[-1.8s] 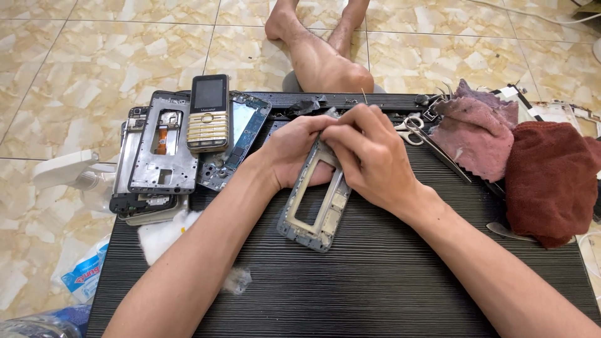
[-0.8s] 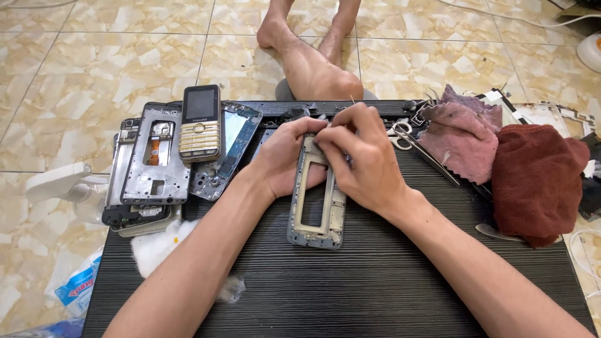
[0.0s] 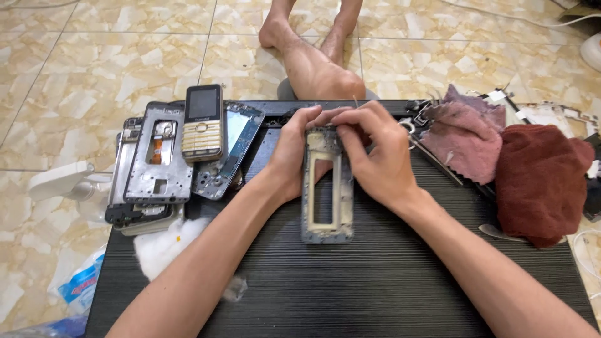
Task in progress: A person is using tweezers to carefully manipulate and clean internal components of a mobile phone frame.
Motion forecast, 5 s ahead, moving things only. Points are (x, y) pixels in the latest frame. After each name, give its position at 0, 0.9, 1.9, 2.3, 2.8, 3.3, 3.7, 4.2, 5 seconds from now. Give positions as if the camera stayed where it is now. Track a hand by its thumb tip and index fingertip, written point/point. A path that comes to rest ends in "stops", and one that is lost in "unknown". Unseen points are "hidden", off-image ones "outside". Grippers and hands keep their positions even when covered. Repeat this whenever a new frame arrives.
gray phone midframe with rectangular cutout: (328, 186) (337, 177) (347, 183) (340, 183) (325, 179) (320, 178) (318, 179) (321, 181) (324, 181)
small dirty cotton wad: hidden hidden hidden hidden (341, 114) (352, 115) (342, 127) (339, 129) hidden
left hand: (314, 109)/(347, 108) (305, 120)/(334, 94) (338, 146)/(346, 102) (352, 157)/(350, 103) (362, 155)/(355, 86) (342, 162)/(362, 103) (335, 161)/(357, 101) (339, 167)/(360, 102) (340, 166)/(357, 104)
right hand: (340, 125)/(332, 123) (324, 129)/(321, 127) (341, 122)/(335, 120) (345, 115)/(335, 107) (350, 111)/(342, 100) (357, 111)/(354, 105) (346, 124)/(349, 110) (341, 134)/(348, 120) (347, 133)/(357, 126)

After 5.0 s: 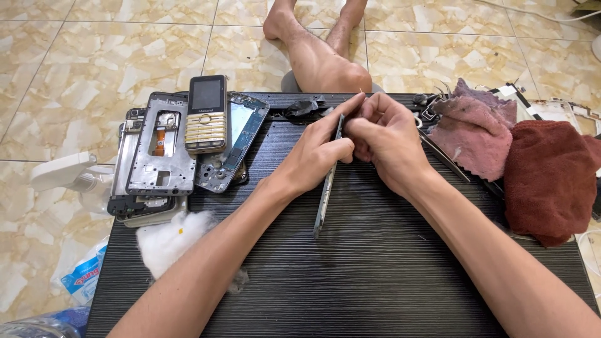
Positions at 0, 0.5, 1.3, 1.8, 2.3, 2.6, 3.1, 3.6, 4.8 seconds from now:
right hand: (354, 127)/(364, 120) (350, 128)/(365, 123) (355, 124)/(374, 121) (349, 130)/(368, 129) (348, 137)/(368, 132) (349, 136)/(370, 130) (349, 135)/(373, 131) (352, 133)/(375, 130) (351, 133)/(379, 128)

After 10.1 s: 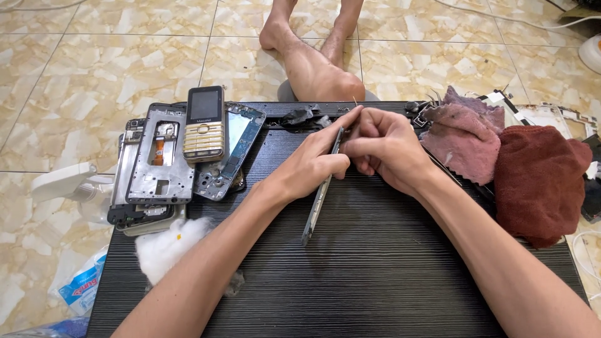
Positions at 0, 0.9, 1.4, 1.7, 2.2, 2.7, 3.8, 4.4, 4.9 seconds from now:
gray phone midframe with rectangular cutout: (323, 187) (324, 187) (324, 188) (324, 187) (324, 187) (322, 188) (314, 176) (332, 174) (334, 189)
metal tweezers: (437, 163) (437, 163) (437, 163) (437, 163) (437, 163) (437, 163) (437, 163) (422, 144) (377, 134)
left hand: (335, 175)/(360, 111) (338, 177)/(361, 113) (338, 178)/(360, 114) (338, 178)/(360, 114) (338, 176)/(360, 110) (339, 175)/(361, 110) (324, 143)/(342, 93) (334, 144)/(339, 99) (334, 156)/(340, 113)
right hand: (347, 150)/(381, 140) (347, 145)/(376, 137) (347, 145)/(380, 136) (346, 148)/(379, 141) (345, 148)/(378, 140) (348, 140)/(373, 133) (360, 133)/(352, 128) (416, 140)/(427, 126) (372, 133)/(375, 126)

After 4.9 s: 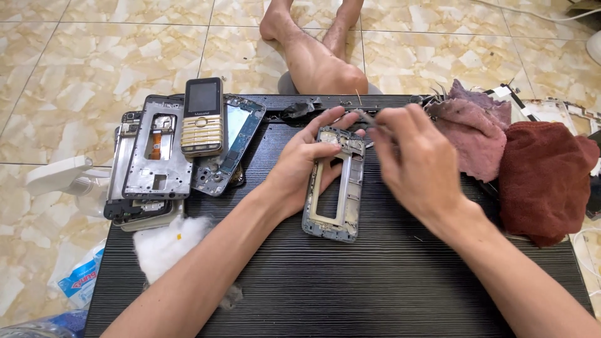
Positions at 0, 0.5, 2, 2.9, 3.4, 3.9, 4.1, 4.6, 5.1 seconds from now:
gray phone midframe with rectangular cutout: (335, 185) (337, 175) (336, 172) (338, 174) (338, 174) (338, 175) (339, 174) stops
metal tweezers: (380, 129) hidden (360, 139) (362, 135) (363, 140) (364, 132) (352, 142) (358, 140) (346, 141)
small dirty cotton wad: hidden hidden hidden hidden hidden hidden hidden (335, 131) (323, 132)
left hand: (335, 151)/(342, 107) (322, 134)/(328, 99) (329, 138)/(342, 97) (340, 148)/(348, 101) (332, 141)/(347, 99) (345, 156)/(347, 107) (345, 155)/(346, 108) (346, 152)/(346, 108) (344, 151)/(341, 106)
right hand: (374, 128)/(378, 120) (243, 164)/(237, 157) (366, 143)/(362, 132) (361, 138)/(355, 131) (361, 142)/(356, 132) (360, 131)/(354, 134) (358, 135)/(350, 141) (365, 140)/(362, 146) (358, 138)/(351, 148)

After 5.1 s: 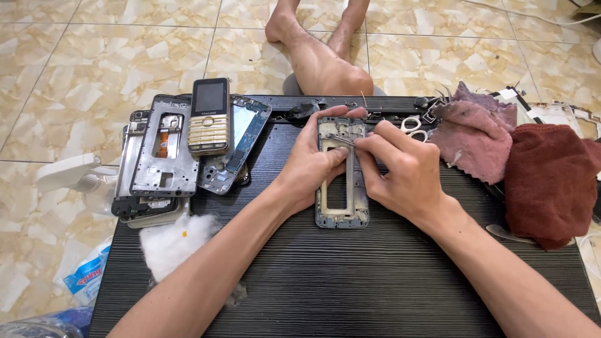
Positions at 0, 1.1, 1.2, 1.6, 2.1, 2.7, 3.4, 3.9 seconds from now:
metal tweezers: (354, 144) (363, 134) (362, 137) (362, 138) (372, 138) (367, 139) (379, 137) (375, 135)
small dirty cotton wad: (330, 134) (341, 126) (341, 131) (341, 130) (348, 131) (344, 130) (353, 132) (351, 130)
left hand: (350, 154)/(348, 109) (349, 152)/(349, 108) (347, 153)/(347, 108) (347, 151)/(347, 107) (348, 154)/(350, 111) (347, 154)/(348, 110) (353, 160)/(360, 116) (353, 161)/(358, 117)
right hand: (364, 141)/(357, 151) (370, 131)/(367, 137) (366, 137)/(363, 142) (367, 135)/(365, 140) (379, 133)/(377, 141) (377, 132)/(373, 143) (386, 132)/(382, 140) (383, 128)/(379, 139)

